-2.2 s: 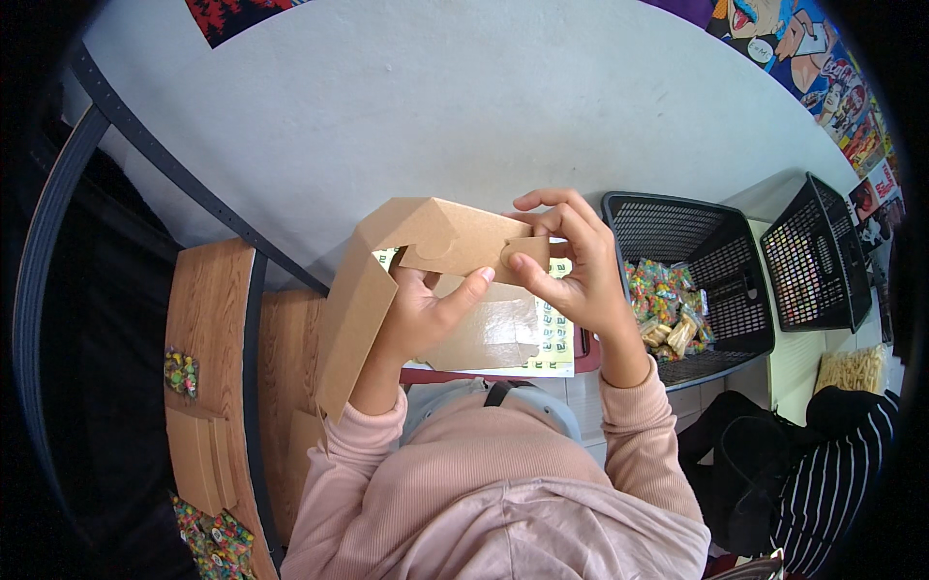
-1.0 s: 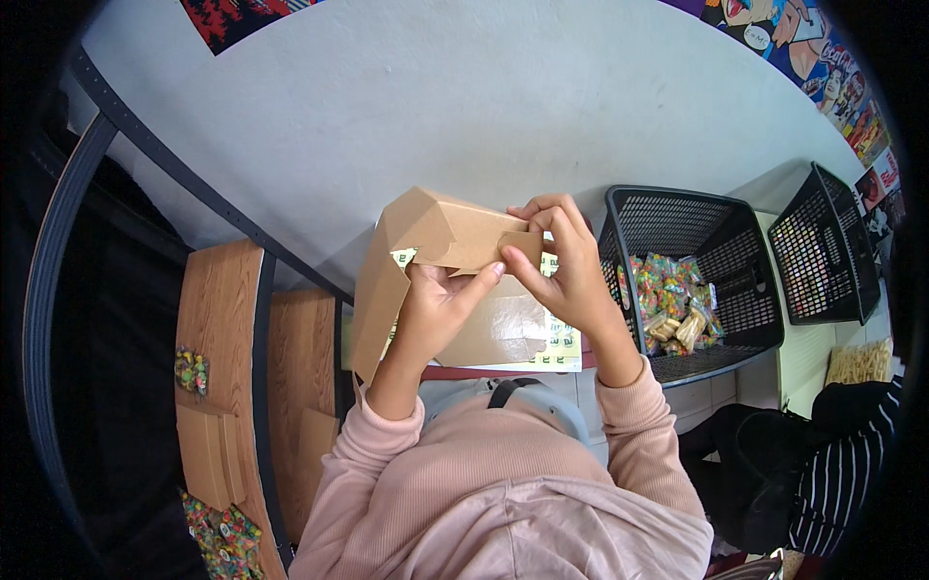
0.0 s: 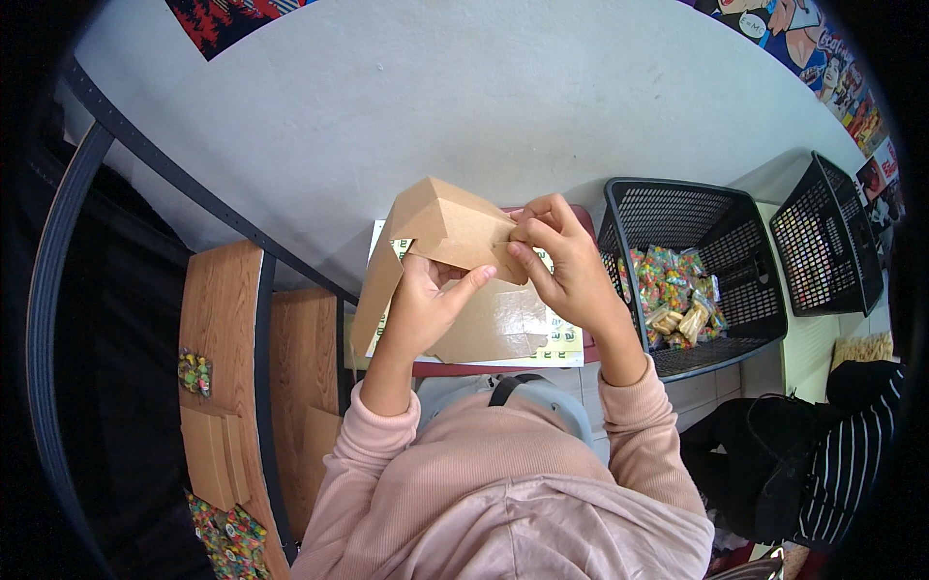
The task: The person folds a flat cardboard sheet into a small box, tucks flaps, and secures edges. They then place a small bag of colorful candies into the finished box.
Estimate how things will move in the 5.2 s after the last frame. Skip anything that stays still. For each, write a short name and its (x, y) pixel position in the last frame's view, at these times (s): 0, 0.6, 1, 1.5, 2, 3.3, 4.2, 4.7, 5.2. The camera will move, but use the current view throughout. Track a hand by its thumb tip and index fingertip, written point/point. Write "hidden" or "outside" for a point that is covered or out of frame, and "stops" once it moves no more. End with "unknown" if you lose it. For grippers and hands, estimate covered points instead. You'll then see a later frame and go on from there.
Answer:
brown cardboard box: (436, 246) (423, 241) (476, 231) (475, 313) (477, 330) (459, 320) (462, 313) stops
left hand: (491, 266)/(481, 233) (475, 253)/(464, 214) (485, 294)/(471, 243) (485, 334)/(493, 307) (482, 319)/(491, 321) (469, 326)/(472, 334) stops
right hand: (513, 249)/(521, 244) (485, 290)/(487, 242) (513, 303)/(530, 214) (516, 310)/(502, 296) (518, 336)/(499, 317) (504, 339)/(485, 327) (500, 346)/(481, 328) (501, 350)/(479, 327) (495, 336)/(481, 314)

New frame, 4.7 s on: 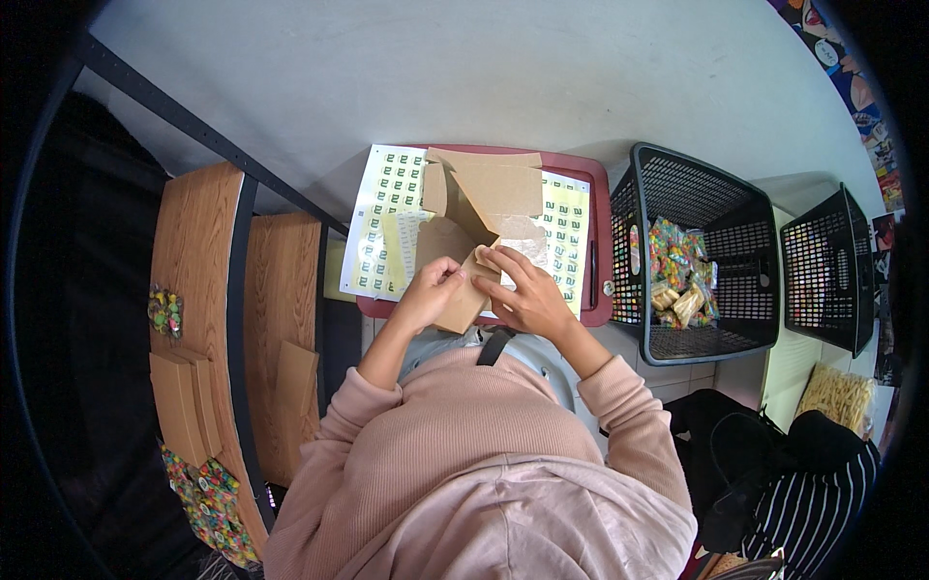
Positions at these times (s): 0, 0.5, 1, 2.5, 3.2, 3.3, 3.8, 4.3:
right hand: (498, 305)/(480, 279) (496, 289)/(485, 264) (492, 281)/(476, 270) (489, 281)/(489, 272) (490, 284)/(487, 274) (492, 280)/(489, 270) (499, 272)/(498, 259) (493, 273)/(497, 263)

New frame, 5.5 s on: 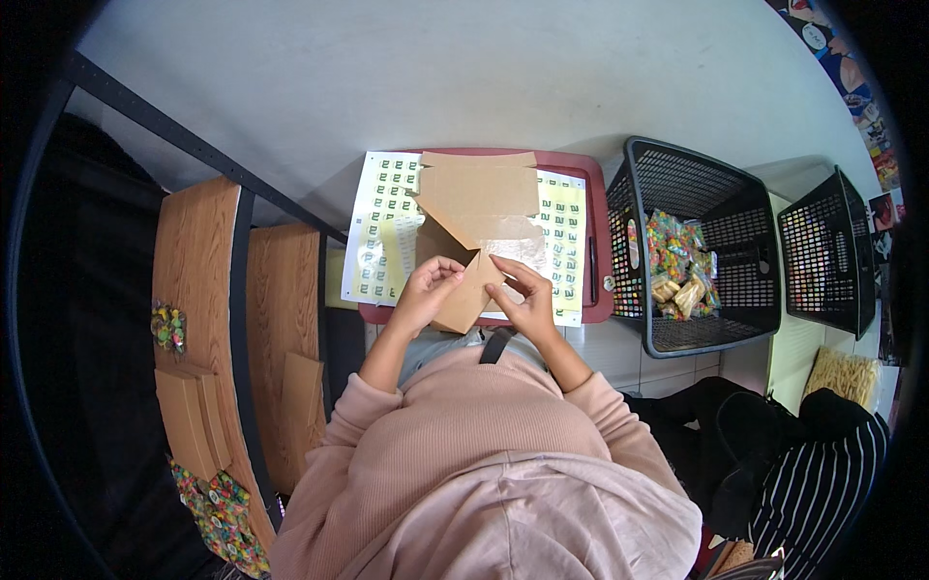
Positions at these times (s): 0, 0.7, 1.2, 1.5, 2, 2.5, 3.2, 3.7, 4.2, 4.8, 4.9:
brown cardboard box: (459, 264) (460, 263) (462, 251) (462, 248) (461, 248) (462, 245) (462, 259) (462, 257) (461, 258) (488, 240) (528, 261)
left hand: (460, 273)/(462, 273) (463, 274)/(463, 275) (463, 266)/(468, 269) (460, 262)/(465, 264) (454, 278)/(454, 278) (467, 261)/(468, 266) (470, 264)/(463, 274) (470, 267)/(462, 277) (475, 265)/(474, 272) (499, 323)/(499, 318) (497, 329)/(498, 329)
right hand: (489, 286)/(494, 258) (488, 286)/(494, 262) (478, 299)/(501, 246) (474, 322)/(486, 272) (476, 316)/(484, 288) (476, 313)/(500, 263) (500, 268)/(498, 256) (499, 271)/(498, 263) (498, 270)/(498, 255) (572, 222)/(532, 221) (585, 218)/(538, 213)

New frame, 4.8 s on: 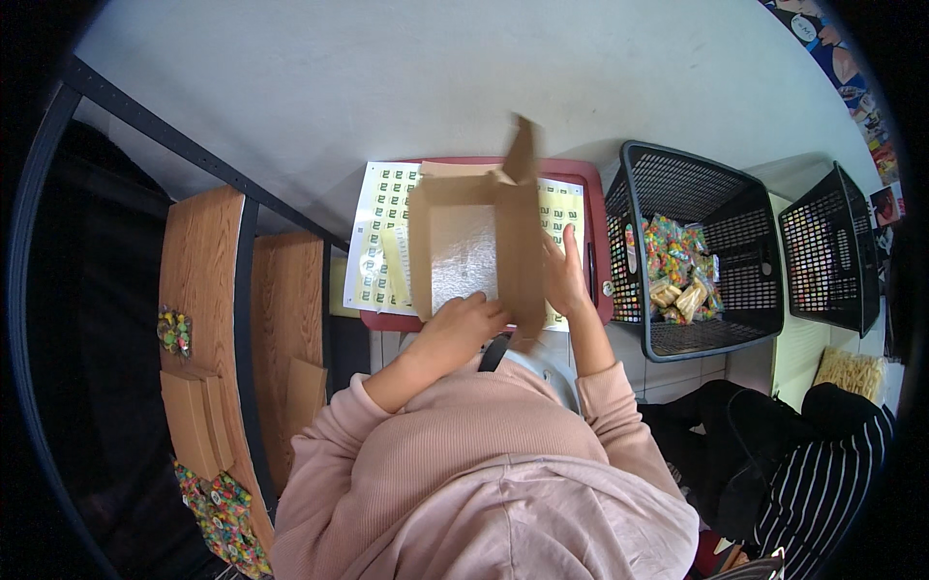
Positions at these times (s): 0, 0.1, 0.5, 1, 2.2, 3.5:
brown cardboard box: (483, 246) (523, 267) (532, 263) (544, 268) (465, 216) (462, 208)
left hand: (495, 329)/(495, 323) (493, 335)/(494, 334) (469, 300)/(472, 298) (502, 225)/(496, 216) (495, 243)/(496, 212) (481, 240)/(462, 195)
right hand: (566, 227)/(529, 227) (579, 223)/(534, 219) (596, 193)/(554, 173) (556, 189)/(538, 185) (528, 258)/(562, 233) (516, 230)/(539, 210)

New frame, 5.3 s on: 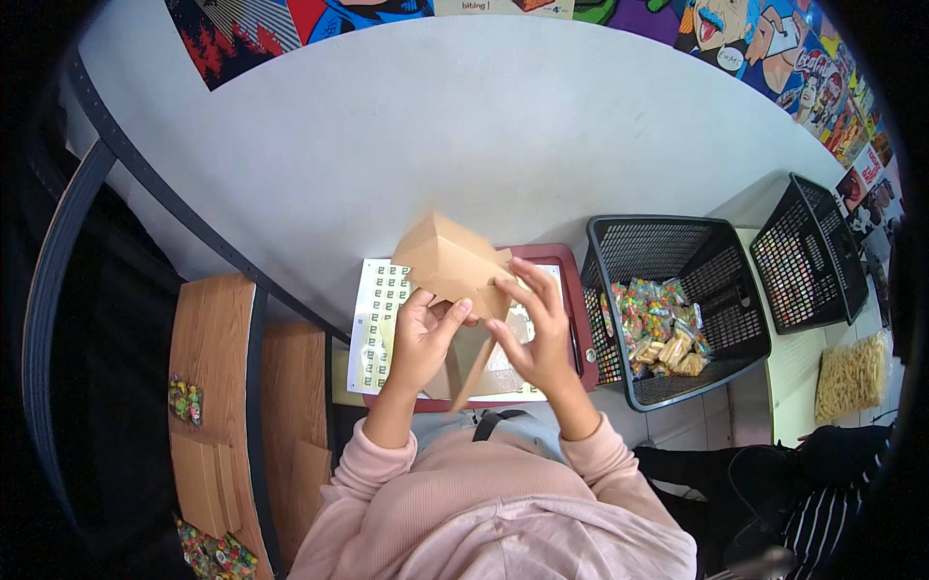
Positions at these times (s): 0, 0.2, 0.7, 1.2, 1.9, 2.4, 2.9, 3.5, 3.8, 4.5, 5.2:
brown cardboard box: (456, 278) (465, 295) (444, 270) (456, 279) (463, 289) (469, 313) (454, 334) (444, 426) (445, 426) (434, 411) (436, 398)
left hand: (468, 304)/(466, 288) (477, 309)/(476, 292) (485, 327)/(464, 282) (475, 326)/(466, 296) (490, 345)/(477, 288) (470, 349)/(472, 324) (453, 352)/(448, 341) (469, 407)/(482, 399) (470, 401)/(467, 406) (462, 394)/(453, 395) (458, 376)/(448, 383)
right hand: (487, 325)/(510, 281) (477, 358)/(524, 270) (466, 372)/(500, 296) (483, 334)/(493, 286) (500, 330)/(509, 287) (499, 332)/(505, 283) (485, 301)/(471, 289) (498, 413)/(487, 400) (507, 425)/(494, 405) (497, 403)/(492, 398) (480, 403)/(465, 355)

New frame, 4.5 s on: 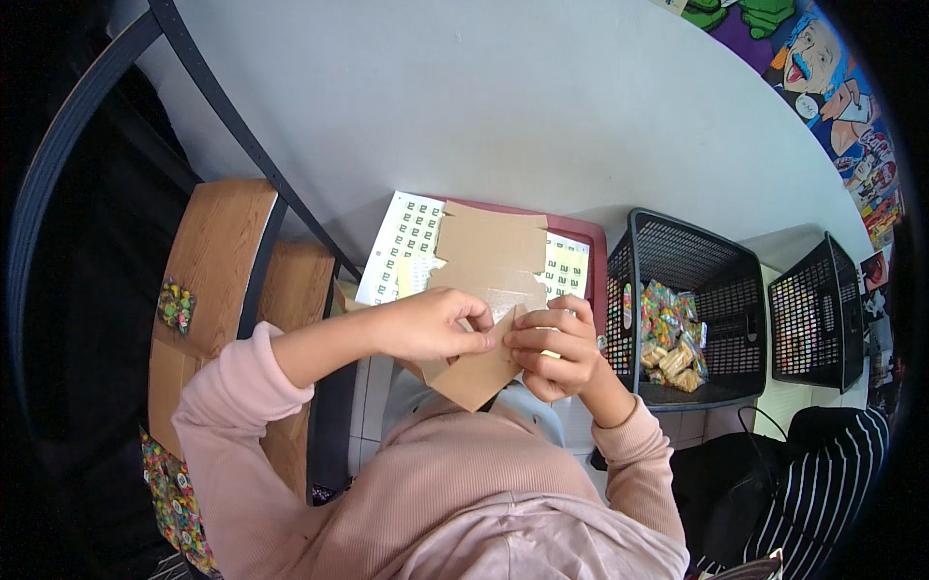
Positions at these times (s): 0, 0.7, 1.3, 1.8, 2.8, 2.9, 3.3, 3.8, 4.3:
brown cardboard box: (457, 357) (462, 343) (485, 306) (492, 262) (491, 293) (495, 298) (493, 291) (484, 317) (482, 317)
left hand: (492, 344)/(479, 344) (494, 324)/(478, 330) (494, 311)/(488, 303) (481, 325)/(513, 277) (432, 323)/(436, 301) (439, 329)/(441, 305) (442, 279)/(431, 238) (426, 271)/(440, 264) (425, 268)/(439, 265)
right hand: (527, 362)/(525, 355) (507, 358)/(506, 303) (499, 342)/(509, 314) (512, 300)/(516, 293) (563, 280)/(569, 268) (559, 285)/(554, 279) (555, 280)/(555, 263) (538, 285)/(545, 286) (549, 264)/(543, 279)

